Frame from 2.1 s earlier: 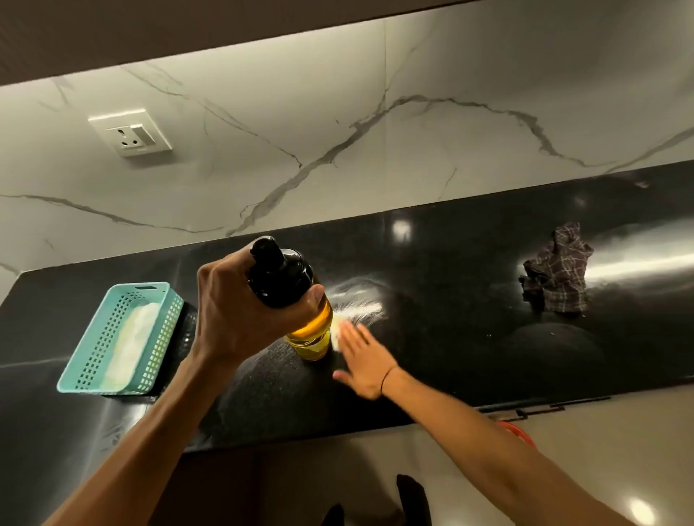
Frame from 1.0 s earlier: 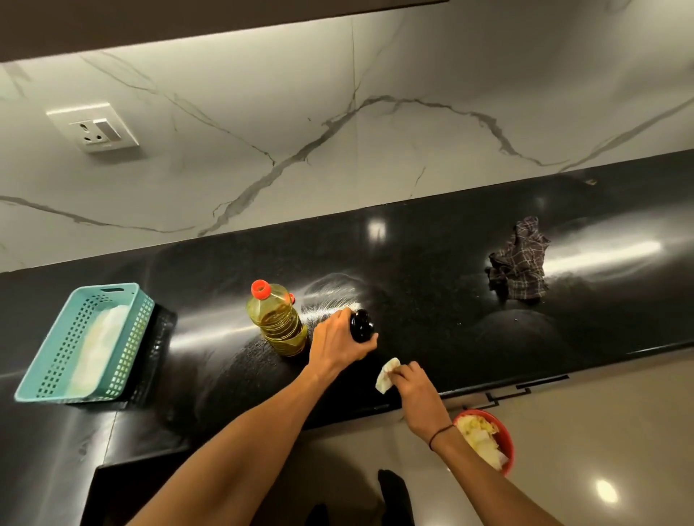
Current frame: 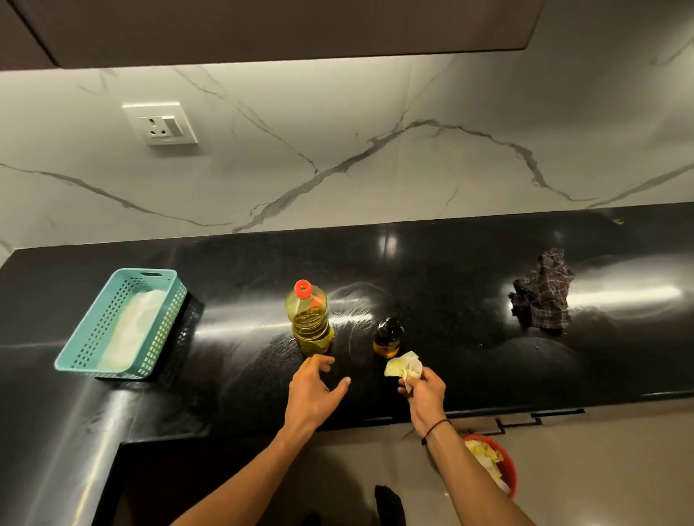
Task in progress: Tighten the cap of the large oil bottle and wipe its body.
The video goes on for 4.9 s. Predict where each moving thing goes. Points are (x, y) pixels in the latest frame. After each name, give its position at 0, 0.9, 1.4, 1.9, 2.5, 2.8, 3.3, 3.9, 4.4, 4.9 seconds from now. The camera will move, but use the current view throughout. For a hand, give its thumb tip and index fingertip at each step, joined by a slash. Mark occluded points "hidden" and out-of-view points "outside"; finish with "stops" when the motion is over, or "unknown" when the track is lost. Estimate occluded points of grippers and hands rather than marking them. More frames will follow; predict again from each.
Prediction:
large plastic oil bottle: (310, 322) (297, 316) (284, 318) (185, 312) (155, 343) (154, 348) (136, 372) (181, 382) (186, 370) (223, 359)
red bottle cap: (314, 302) hidden hidden hidden (288, 282) (232, 256) (233, 256) (242, 259) (250, 261) (270, 267)
oil-stained paper towel: (403, 368) (362, 374) (353, 370) (356, 379) stops
left hand: (350, 378)/(333, 360) (336, 320)/(305, 304) (317, 322)/(294, 305) (257, 320)/(237, 304) (251, 327)/(232, 310) (265, 316)/(249, 302) (276, 311)/(256, 296) (297, 325)/(272, 300) (298, 312)/(276, 294) (310, 313)/(293, 296)
right hand: (408, 385)/(404, 371) (368, 378)/(363, 370) (350, 390)/(374, 358) (311, 315)/(299, 295) (283, 287)/(297, 282) (230, 271)/(223, 246) (221, 258)/(209, 255) (222, 273)/(277, 267) (216, 285)/(261, 243) (233, 235)/(297, 263)

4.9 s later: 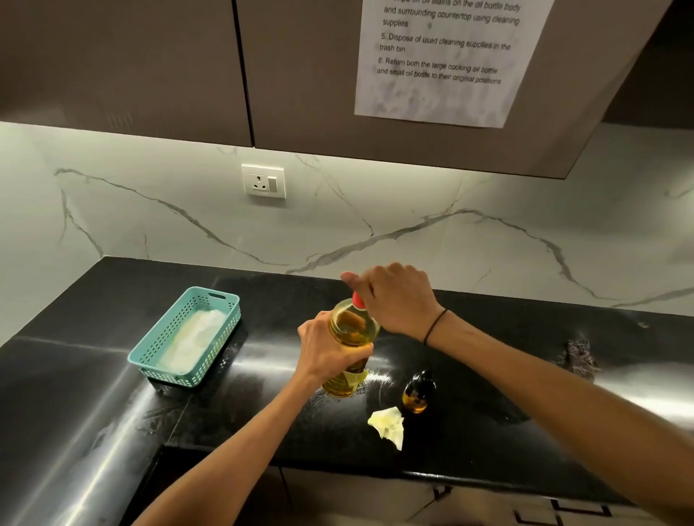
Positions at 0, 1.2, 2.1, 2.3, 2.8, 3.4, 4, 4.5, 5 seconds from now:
large plastic oil bottle: (350, 349) (335, 346) (349, 337) (350, 321) (356, 300) (369, 278) (361, 291) (376, 299) (379, 300)
red bottle cap: (359, 299) (339, 288) (368, 286) (371, 267) (388, 229) (388, 205) (372, 206) (391, 214) (393, 213)
oil-stained paper towel: (388, 425) (347, 315) (358, 296) (359, 278) (379, 246) (405, 283) (395, 293) (430, 249) (432, 256)
left hand: (375, 344)/(359, 329) (362, 331)/(347, 332) (357, 325)/(344, 320) (375, 329)/(354, 293) (341, 340)/(362, 337) (378, 346)/(373, 320) (375, 352)/(375, 328) (388, 359)/(387, 332) (395, 361)/(392, 333)
right hand: (347, 270)/(378, 301) (350, 314)/(353, 307) (325, 306)/(361, 284) (331, 286)/(360, 266) (350, 259)/(368, 225) (400, 273)/(377, 257) (395, 296)/(384, 282) (453, 251)/(431, 239) (424, 247)/(437, 237)

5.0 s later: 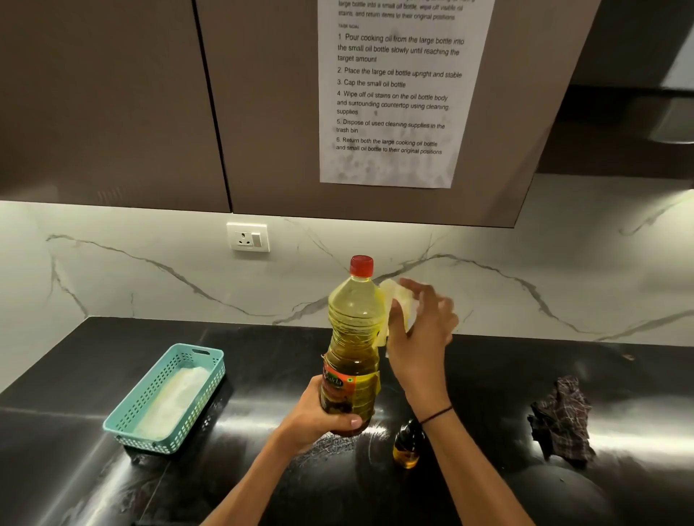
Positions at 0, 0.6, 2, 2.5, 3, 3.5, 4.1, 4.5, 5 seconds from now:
large plastic oil bottle: (354, 349) (353, 359) (341, 338) (324, 334) (313, 335) (306, 352) (236, 368) (211, 368) (210, 362)
red bottle cap: (361, 266) (357, 265) (322, 264) (285, 265) (275, 271) (285, 293) (194, 314) (170, 319) (175, 314)
oil-stained paper towel: (396, 306) (316, 360) (370, 368) (375, 381) (339, 406) (350, 389) (350, 428) (309, 404) (344, 402)
left hand: (369, 412)/(368, 382) (367, 431)/(383, 403) (366, 330)/(359, 300) (342, 322)/(326, 298) (333, 326)/(317, 298) (328, 342)/(318, 316) (251, 358)/(239, 336) (231, 364)/(221, 337) (229, 359)/(221, 331)
right hand: (387, 297)/(400, 287) (341, 343)/(336, 318) (347, 371)/(351, 353) (376, 393)/(355, 386) (359, 382)/(337, 403) (343, 388)/(339, 406) (337, 465)/(349, 430) (286, 439)/(307, 412) (316, 429)/(341, 407)

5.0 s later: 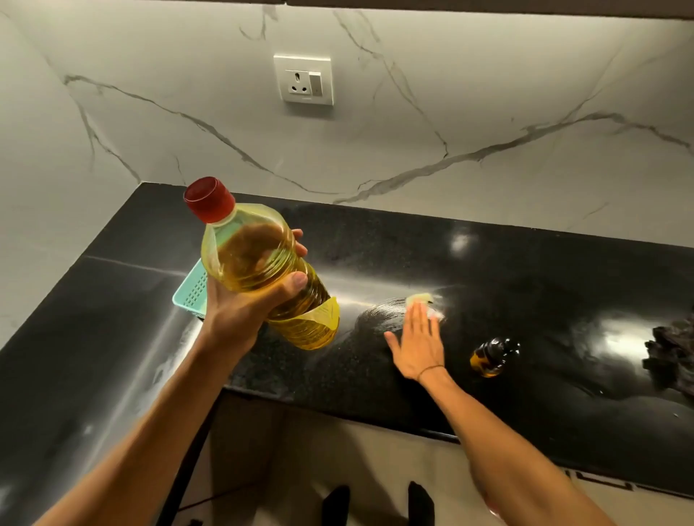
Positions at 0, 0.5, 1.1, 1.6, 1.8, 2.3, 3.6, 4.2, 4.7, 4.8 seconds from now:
large plastic oil bottle: (270, 273) (274, 273) (269, 278) (268, 282) (278, 281) (299, 276) (349, 315) (416, 317) stops
red bottle cap: (209, 200) (218, 200) (210, 204) (209, 209) (228, 207) (258, 207) (340, 275) (424, 284) (433, 283) (433, 283)
oil-stained paper towel: (420, 303) (436, 329) (369, 335) (407, 344) (344, 321) (425, 296) (420, 373) (466, 389) (480, 357) (487, 347)
left hand: (295, 271)/(281, 228) (300, 271)/(284, 233) (296, 277)/(280, 232) (296, 281)/(280, 234) (308, 282)/(292, 236) (329, 278)/(314, 235) (370, 321)/(355, 297) (447, 330)/(419, 295) (409, 342)/(396, 285) (391, 338)/(384, 290)
right hand: (388, 328)/(415, 307) (407, 364)/(432, 341) (357, 383)/(371, 346) (368, 370)/(403, 355) (313, 367)/(338, 335) (402, 322)/(429, 302) (426, 422)/(416, 383) (478, 378)/(473, 380) (481, 345)/(467, 338) (482, 339)/(466, 335)

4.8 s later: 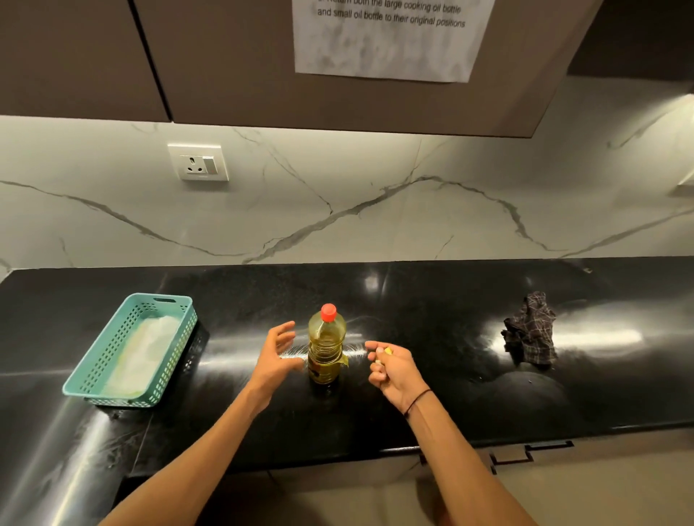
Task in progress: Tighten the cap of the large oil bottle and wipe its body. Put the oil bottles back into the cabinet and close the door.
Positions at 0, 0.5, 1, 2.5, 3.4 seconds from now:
oil-stained paper towel: (383, 357) (379, 358) (449, 387) (527, 521) hidden
left hand: (304, 368)/(294, 328) (383, 362)/(377, 353) (442, 378)/(444, 374) (488, 401)/(488, 401) (377, 160)/(385, 163)
right hand: (379, 352)/(366, 351) (380, 358)/(371, 347) (451, 387)/(446, 374) (544, 486)/(544, 487) (521, 127)/(503, 133)

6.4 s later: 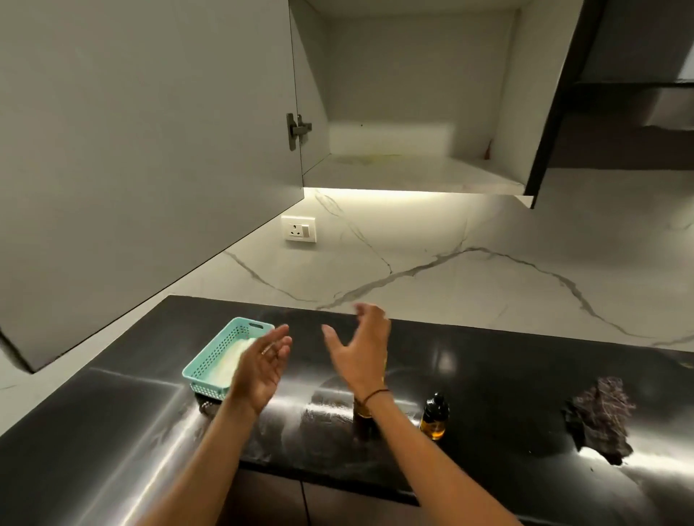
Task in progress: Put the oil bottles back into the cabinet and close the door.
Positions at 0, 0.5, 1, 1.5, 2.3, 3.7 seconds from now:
large plastic oil bottle: (362, 406) (368, 381) (365, 365) (373, 264) (373, 95) (377, 113)
red bottle cap: hidden (373, 342) (363, 332) (378, 199) (381, 1) hidden
left hand: (279, 336)/(287, 332) (325, 368)/(332, 368) (323, 370)/(327, 375) (354, 298)/(365, 312) (367, 175)/(368, 179) (384, 253)/(396, 262)
right hand: (322, 326)/(352, 307) (354, 375)/(370, 347) (353, 374)/(360, 345) (349, 247)/(370, 245) (350, 84)/(367, 76) (404, 156)/(416, 160)

